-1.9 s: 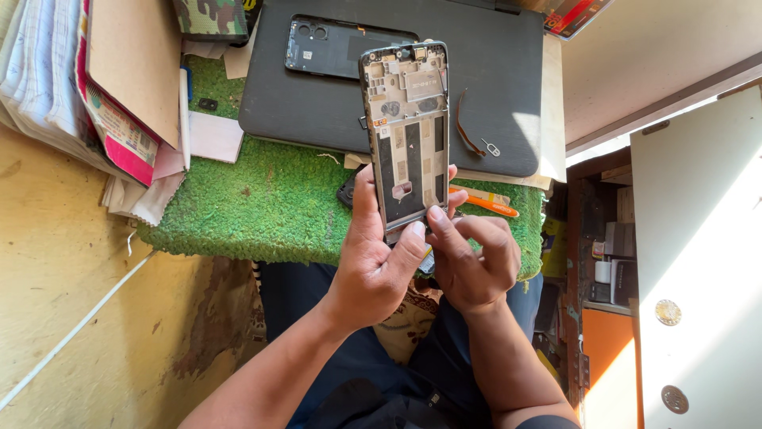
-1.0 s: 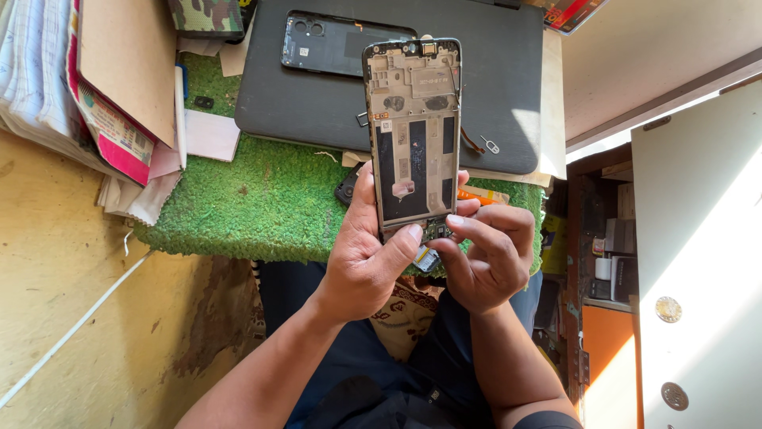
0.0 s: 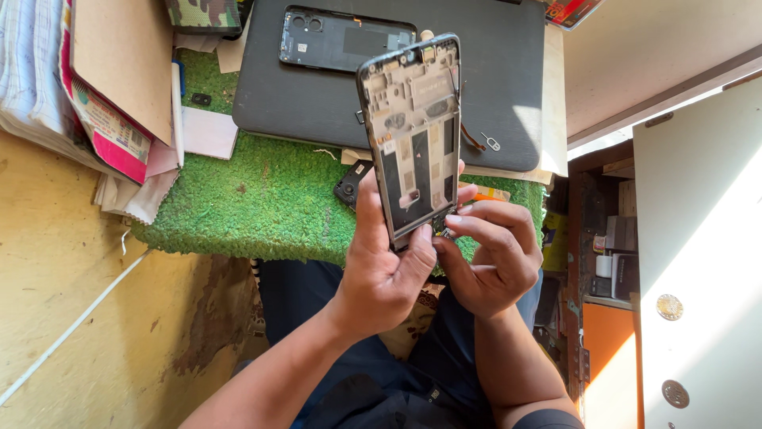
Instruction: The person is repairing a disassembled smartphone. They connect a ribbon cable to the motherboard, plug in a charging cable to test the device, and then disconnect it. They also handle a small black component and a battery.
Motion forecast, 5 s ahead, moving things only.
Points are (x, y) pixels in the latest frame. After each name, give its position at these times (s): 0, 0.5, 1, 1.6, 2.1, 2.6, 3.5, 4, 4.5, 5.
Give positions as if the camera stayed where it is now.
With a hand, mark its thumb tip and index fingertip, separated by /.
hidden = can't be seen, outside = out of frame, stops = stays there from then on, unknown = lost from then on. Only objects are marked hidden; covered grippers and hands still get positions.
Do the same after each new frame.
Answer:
smartphone chassis frame: (414, 145) (394, 152) (417, 251) (415, 273) (429, 264) (424, 276) (427, 285) (432, 286) (432, 279) (433, 244)
left hand: (428, 222)/(412, 161) (425, 227)/(400, 169) (338, 180)/(424, 220) (431, 256)/(445, 244) (439, 228)/(441, 220) (435, 223)/(437, 227) (433, 221)/(442, 226) (437, 229)/(445, 226) (442, 235)/(446, 236) (446, 232)/(446, 214)
right hand: (431, 235)/(458, 216) (455, 226)/(448, 211) (487, 206)/(474, 199) (460, 232)/(475, 196) (475, 239)/(483, 208) (460, 234)/(470, 214) (453, 236)/(463, 221) (459, 235)/(468, 218) (465, 229)/(471, 216) (454, 231)/(466, 220)

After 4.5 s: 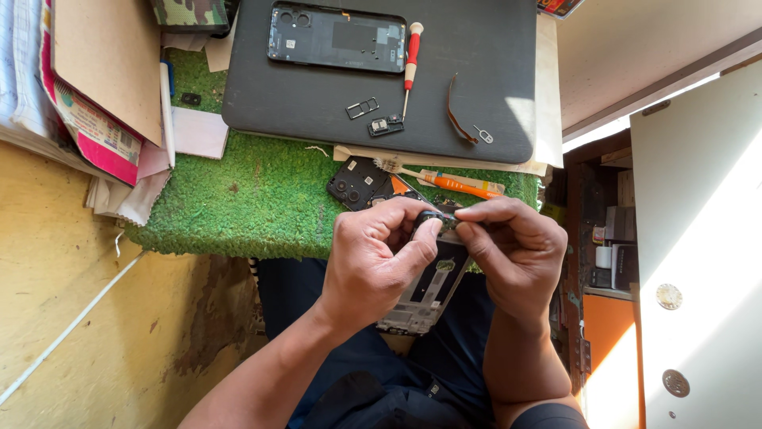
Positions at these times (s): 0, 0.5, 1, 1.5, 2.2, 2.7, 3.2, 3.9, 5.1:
smartphone chassis frame: (429, 274) (428, 238) (431, 238) (441, 252) (435, 261) (432, 243) (429, 244) (428, 240) (447, 244)
left hand: (438, 229)/(442, 230) (441, 226)/(440, 208) (443, 227)/(440, 211) (452, 237)/(451, 213) (447, 240)/(444, 223) (449, 239)/(441, 216) (450, 239)/(444, 219) (446, 235)/(439, 212) (455, 247)/(454, 225)
right hand: (462, 223)/(467, 210) (450, 225)/(462, 213) (453, 222)/(467, 212) (466, 226)/(481, 219) (462, 231)/(471, 224) (463, 232)/(471, 221) (460, 229)/(477, 216) (454, 233)/(465, 222) (456, 232)/(471, 226)

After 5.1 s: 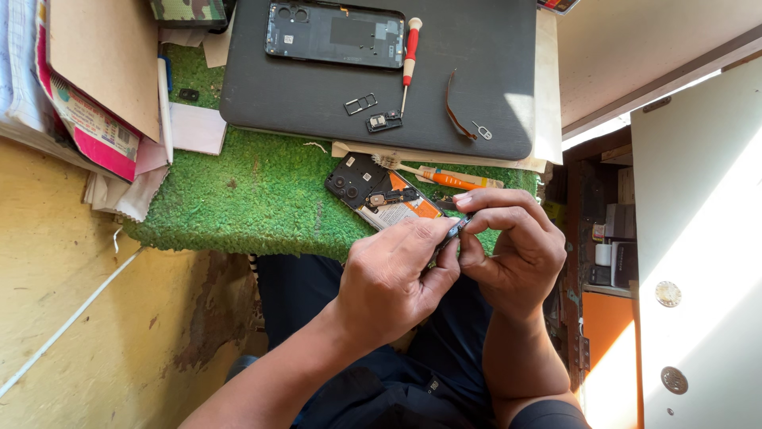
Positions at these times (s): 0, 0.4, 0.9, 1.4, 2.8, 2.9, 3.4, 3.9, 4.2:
smartphone chassis frame: (445, 241) (435, 245) (430, 249) (429, 251) (424, 240) (423, 240) (424, 229) (431, 239) (452, 248)
left hand: (454, 243)/(452, 222) (452, 240)/(447, 223) (449, 248)/(441, 231) (451, 249)/(440, 235) (445, 237)/(435, 225) (444, 240)/(437, 225) (422, 198)/(425, 181) (433, 214)/(431, 207) (466, 262)/(462, 237)
right hand: (455, 229)/(470, 223) (463, 233)/(487, 227) (460, 241)/(482, 235) (461, 242)/(479, 235) (455, 232)/(470, 227) (454, 231)/(471, 229) (458, 195)/(469, 168) (462, 215)/(471, 190) (471, 252)/(479, 229)

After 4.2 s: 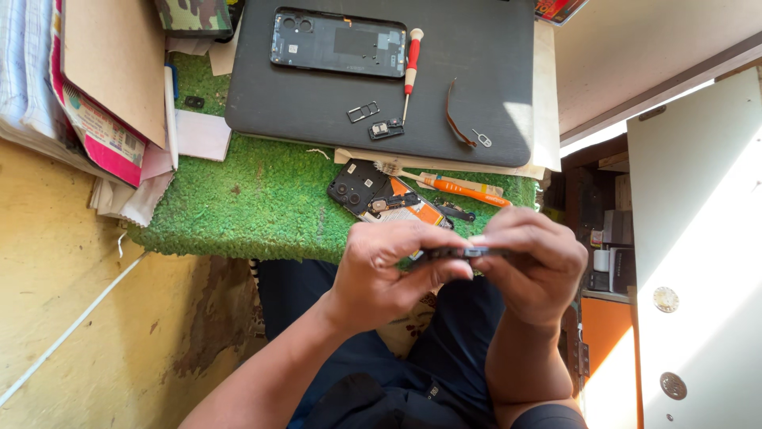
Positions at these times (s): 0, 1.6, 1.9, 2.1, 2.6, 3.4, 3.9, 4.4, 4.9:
smartphone chassis frame: (452, 254) (466, 247) (465, 249) (468, 250) (470, 254) (438, 236) (429, 247) (416, 236) (419, 240)
right hand: (471, 257)/(479, 235) (505, 243)/(509, 221) (502, 243)/(509, 221) (501, 243)/(510, 221) (507, 250)/(514, 226) (466, 206)/(467, 190) (472, 223)/(467, 193) (680, 145)/(636, 157) (450, 164)/(437, 181)

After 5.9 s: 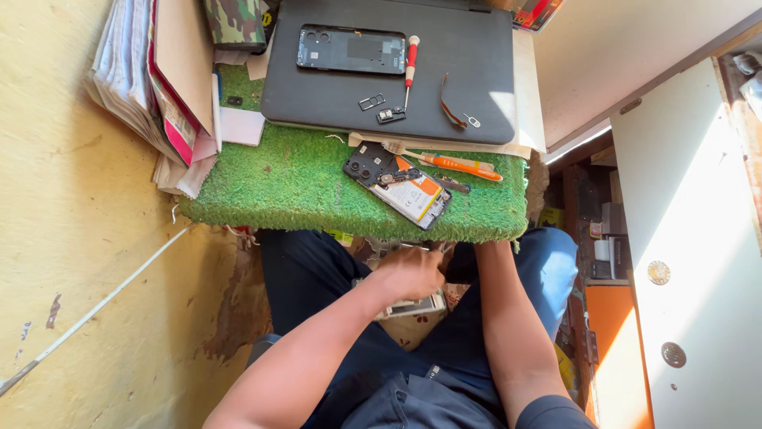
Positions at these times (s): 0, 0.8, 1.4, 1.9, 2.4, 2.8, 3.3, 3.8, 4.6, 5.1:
smartphone chassis frame: (407, 298) (426, 277) (411, 272) (408, 287) (414, 203) (428, 182) (410, 147) (398, 140) (399, 144) (392, 141)
white charging cable: hidden (488, 247) (602, 258) (587, 232) (482, 195) (466, 209) (465, 193) (424, 244) (451, 190) (449, 195)
left hand: (437, 273)/(437, 266) (461, 235)/(470, 243) (437, 228)/(431, 242) (431, 250)/(418, 262) (427, 151)/(427, 155) (416, 145)/(409, 136) (427, 174)/(419, 169) (419, 174)/(417, 173) (423, 173)/(424, 175) (431, 191)/(434, 182)
right hand: (485, 153)/(465, 155) (483, 250)/(468, 257) (740, 274)/(724, 256) (744, 239)/(743, 225) (499, 145)/(495, 129) (469, 173)/(476, 155) (467, 197)/(481, 178) (442, 199)/(453, 185) (454, 188)/(457, 192) (454, 194)/(460, 195)

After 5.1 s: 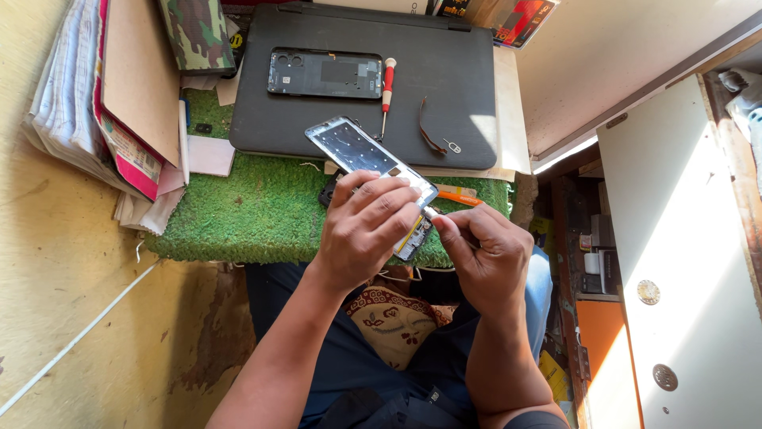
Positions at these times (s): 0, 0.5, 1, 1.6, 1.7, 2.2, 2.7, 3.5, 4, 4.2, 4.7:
smartphone chassis frame: (371, 164) (370, 175) (384, 159) (422, 211) (427, 213) (408, 206) (405, 208) (409, 254) stops
white charging cable: (433, 218) (439, 223) (463, 258) (525, 262) (533, 261) (511, 223) (520, 235) (495, 238) (489, 239) (487, 237) (494, 237)
left hand: (414, 215)/(417, 207) (422, 231)/(422, 220) (414, 213)/(413, 208) (440, 222)/(439, 192) (441, 222)/(440, 193) (408, 199)/(408, 182) (391, 210)/(393, 190) (435, 220)/(429, 218) (433, 222)/(420, 228) stops
right hand: (438, 218)/(445, 218) (442, 222)/(448, 221) (473, 201)/(462, 188) (450, 218)/(455, 210) (454, 220)/(458, 212) (451, 201)/(449, 188) (464, 197)/(459, 190) (454, 200)/(448, 200) (453, 200)/(448, 206) (460, 194)/(451, 199) (461, 193)/(451, 198)

